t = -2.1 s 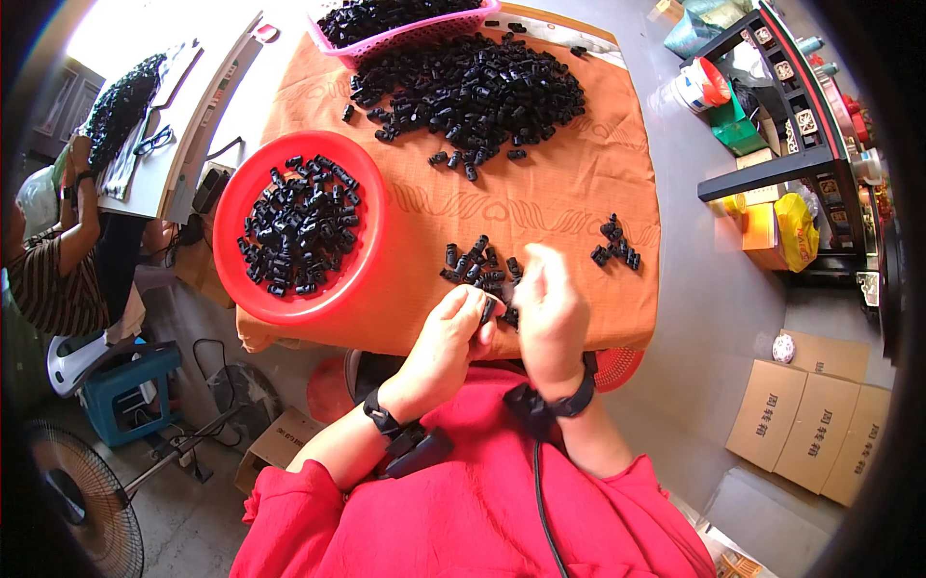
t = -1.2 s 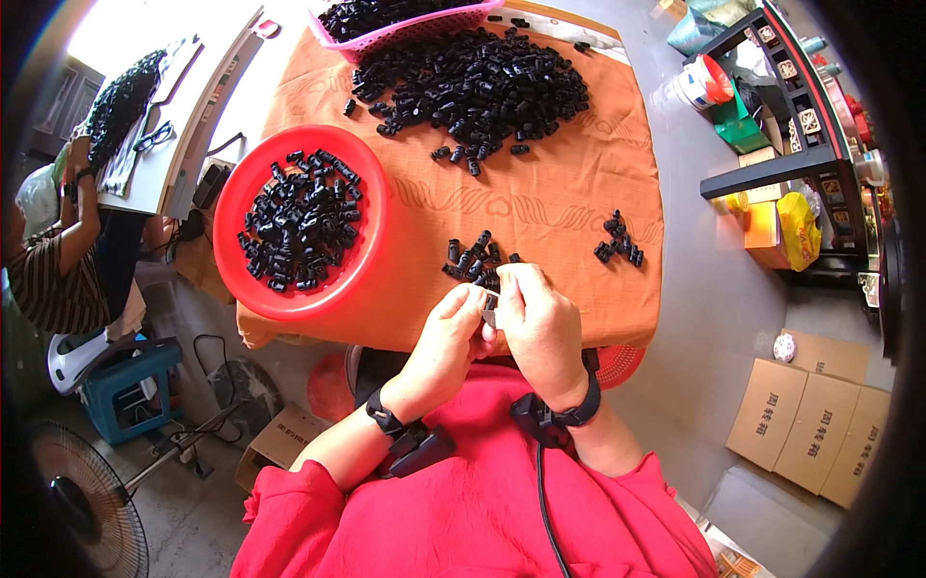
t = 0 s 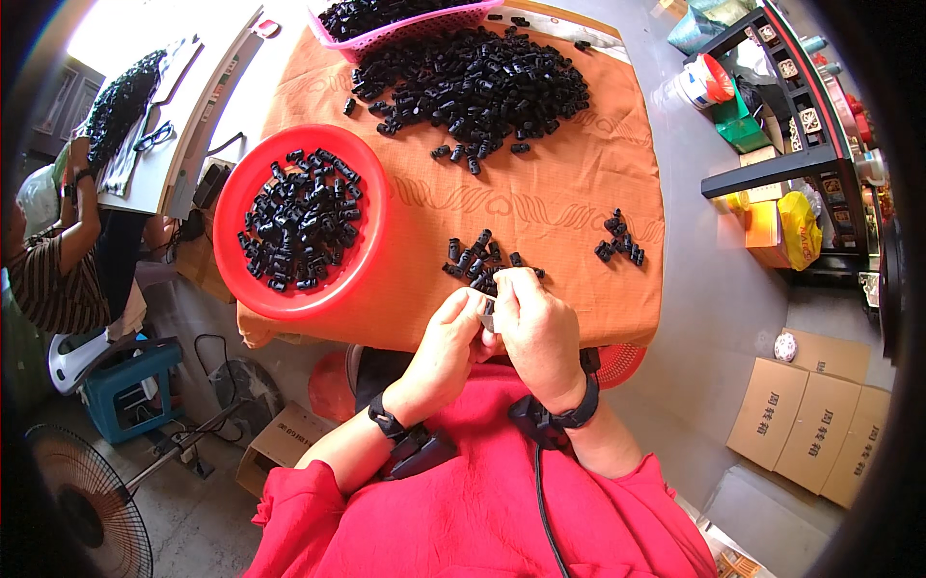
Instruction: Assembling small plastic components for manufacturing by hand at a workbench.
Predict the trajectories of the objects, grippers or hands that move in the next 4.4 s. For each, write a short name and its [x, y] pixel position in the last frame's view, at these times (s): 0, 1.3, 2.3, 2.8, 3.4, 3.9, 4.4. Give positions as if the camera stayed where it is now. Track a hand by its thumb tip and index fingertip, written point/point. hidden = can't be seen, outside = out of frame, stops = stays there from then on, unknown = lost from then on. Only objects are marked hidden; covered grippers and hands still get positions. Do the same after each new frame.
small metal trimming blade: [491, 322] [493, 321] [516, 311] [515, 316] [508, 336] [510, 340] [512, 344]
small black plastic part: hidden hidden [470, 301] [481, 292] [493, 296] [494, 303] [499, 310]
left hand: [481, 296]/[488, 314] [482, 295]/[489, 313] [479, 313]/[464, 287] [465, 291]/[489, 283] [477, 296]/[496, 286] [482, 302]/[497, 297] [488, 307]/[503, 306]
right hand: [503, 289]/[505, 290] [508, 284]/[510, 284] [532, 274]/[529, 271] [532, 276]/[527, 272] [508, 294]/[504, 280] [505, 299]/[500, 291] [508, 303]/[504, 298]

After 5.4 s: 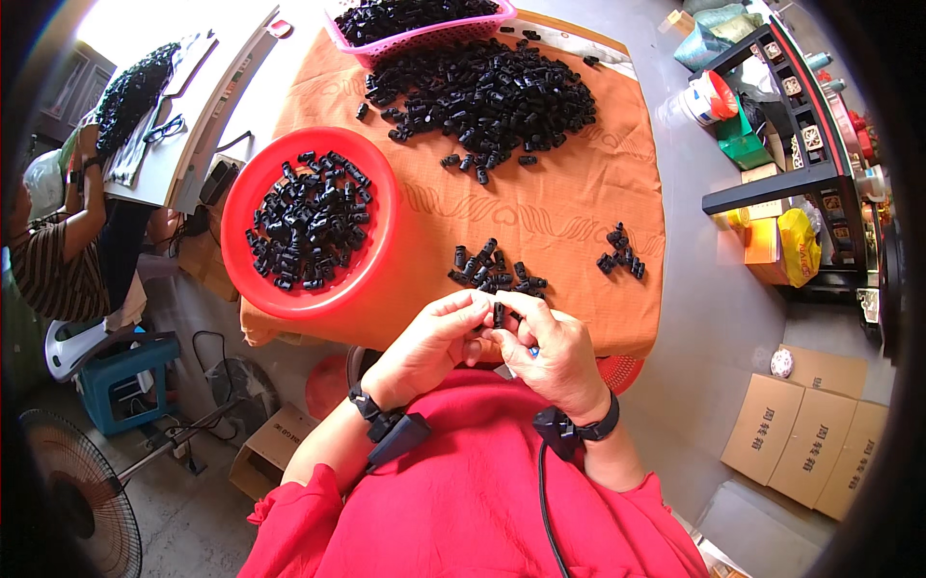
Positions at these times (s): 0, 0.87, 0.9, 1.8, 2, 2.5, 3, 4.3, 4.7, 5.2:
small metal trimming blade: [508, 370] [497, 336] [497, 336] [495, 333] [494, 334] [493, 333] [497, 324] [520, 331] [520, 332] [535, 327]
left hand: [485, 308]/[497, 311] [481, 300]/[499, 315] [481, 301]/[499, 315] [483, 301]/[500, 312] [483, 301]/[499, 312] [481, 302]/[496, 313] [483, 303]/[495, 318] [467, 297]/[490, 307] [466, 296]/[490, 305] [387, 247]/[388, 233]
right hand: [499, 338]/[502, 295] [516, 298]/[518, 269] [517, 297]/[518, 269] [516, 297]/[516, 277] [515, 297]/[513, 276] [513, 301]/[512, 282] [524, 296]/[524, 272] [536, 293]/[534, 277] [537, 295]/[533, 280] [554, 290]/[546, 278]

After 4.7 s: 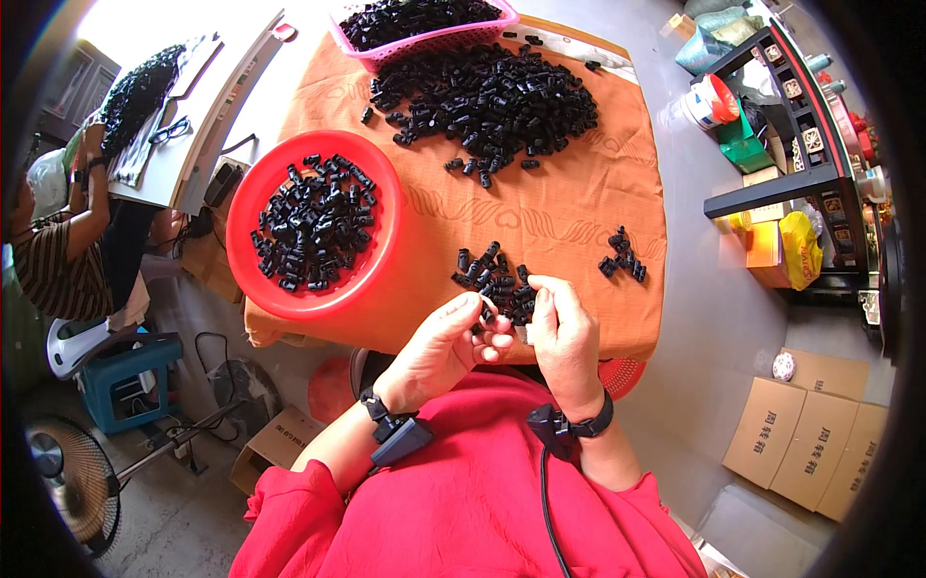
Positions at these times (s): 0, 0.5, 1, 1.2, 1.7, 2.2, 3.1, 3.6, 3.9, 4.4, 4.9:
small metal trimming blade: [522, 334] [537, 329] [541, 329] [541, 332] [537, 352] [518, 390] [518, 429] [511, 435] [512, 437] [513, 435] [514, 430]
small black plastic part: hidden hidden hidden [466, 280] [497, 311] [512, 343] [505, 398] stops
left hand: [470, 298]/[492, 307] [391, 249]/[392, 236] [427, 267]/[429, 255] [460, 288]/[463, 268] [488, 302]/[501, 310] [497, 333]/[508, 345] [501, 390]/[508, 396] [489, 380]/[498, 380] [494, 385]/[504, 383] [491, 381]/[504, 382] [495, 383]/[508, 394]
right hand: [540, 297]/[536, 282] [556, 293]/[548, 280] [559, 293]/[552, 282] [557, 296]/[551, 285] [542, 309]/[532, 297] [512, 348]/[512, 330] [510, 396]/[512, 387] [501, 404]/[511, 376] [499, 408]/[510, 373] [500, 409]/[510, 376] [509, 393]/[507, 388]

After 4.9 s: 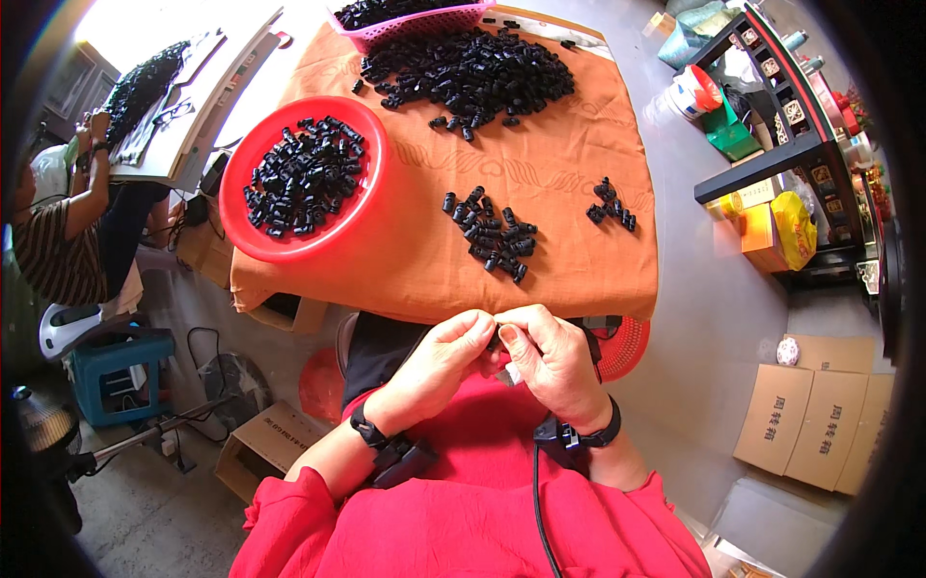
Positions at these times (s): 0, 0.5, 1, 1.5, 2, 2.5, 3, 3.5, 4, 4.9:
small metal trimming blade: [509, 374] [507, 368] [498, 343] [496, 339] [495, 337] [493, 335] [488, 328] [503, 311] [492, 334] [493, 335]
small black plastic part: [496, 332] [496, 333] [497, 325] [496, 323] [496, 322] [493, 320] [487, 310] [486, 320] stops
left hand: [485, 321]/[501, 337] [485, 313]/[504, 331] [482, 309]/[502, 321] [483, 311]/[502, 321] [482, 312]/[502, 322] [482, 311]/[498, 320] stops
right hand: [501, 331]/[499, 327] [506, 322]/[504, 321] [510, 301]/[512, 296] [509, 298]/[512, 293] [509, 298]/[511, 292] [508, 298]/[512, 294] [504, 292]/[506, 289] [524, 279]/[525, 270] [510, 295]/[513, 292] [509, 297]/[513, 296]

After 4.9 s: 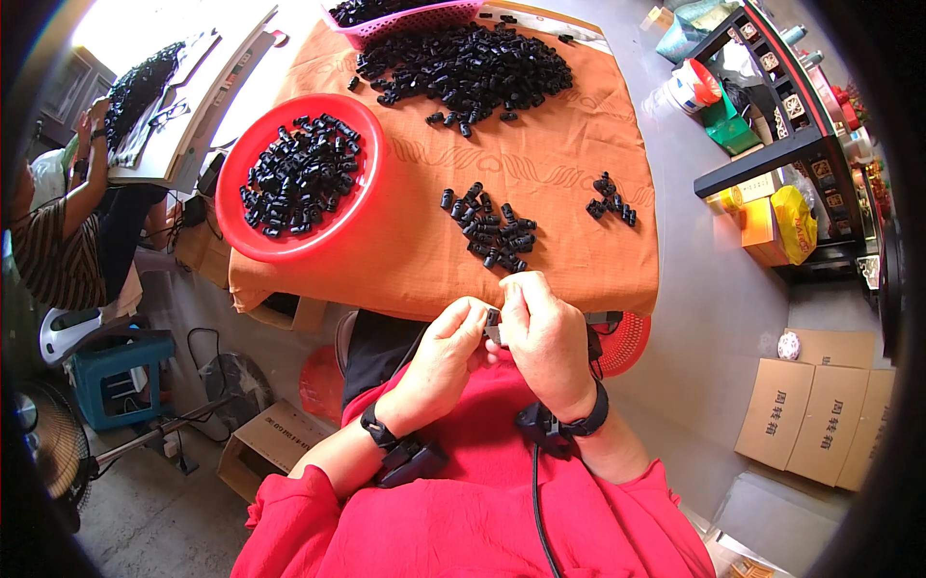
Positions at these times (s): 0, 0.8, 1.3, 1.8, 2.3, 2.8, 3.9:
small metal trimming blade: [493, 332] [492, 331] [510, 330] [511, 339] [518, 331] [518, 332] [513, 360]
small black plastic part: [447, 198] [447, 198] [447, 198] [447, 198] hidden hidden [501, 306]
left hand: [480, 307]/[493, 318] [480, 310]/[489, 322] [484, 302]/[500, 317] [474, 296]/[489, 308] [446, 204]/[443, 205] [442, 218]/[445, 203] [477, 309]/[488, 299]
right hand: [509, 294]/[513, 293] [511, 291]/[509, 292] [517, 284]/[516, 281] [510, 292]/[507, 299] [518, 286]/[514, 290] [519, 288]/[515, 292] [507, 315]/[503, 292]

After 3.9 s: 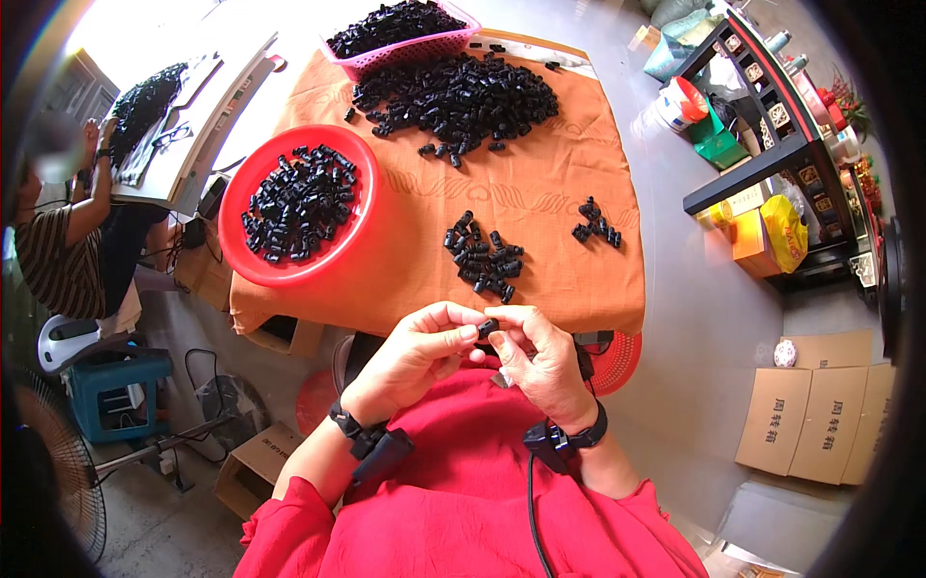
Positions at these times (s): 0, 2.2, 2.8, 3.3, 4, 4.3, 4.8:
small black plastic part: [488, 328] [487, 339] [481, 348] [482, 348] [484, 335] [488, 332] [489, 340]
left hand: [466, 332]/[477, 322] [475, 337]/[478, 345] [471, 329]/[478, 339] [474, 333]/[489, 344] [464, 324]/[482, 334] [471, 324]/[483, 333] [481, 346]/[494, 341]

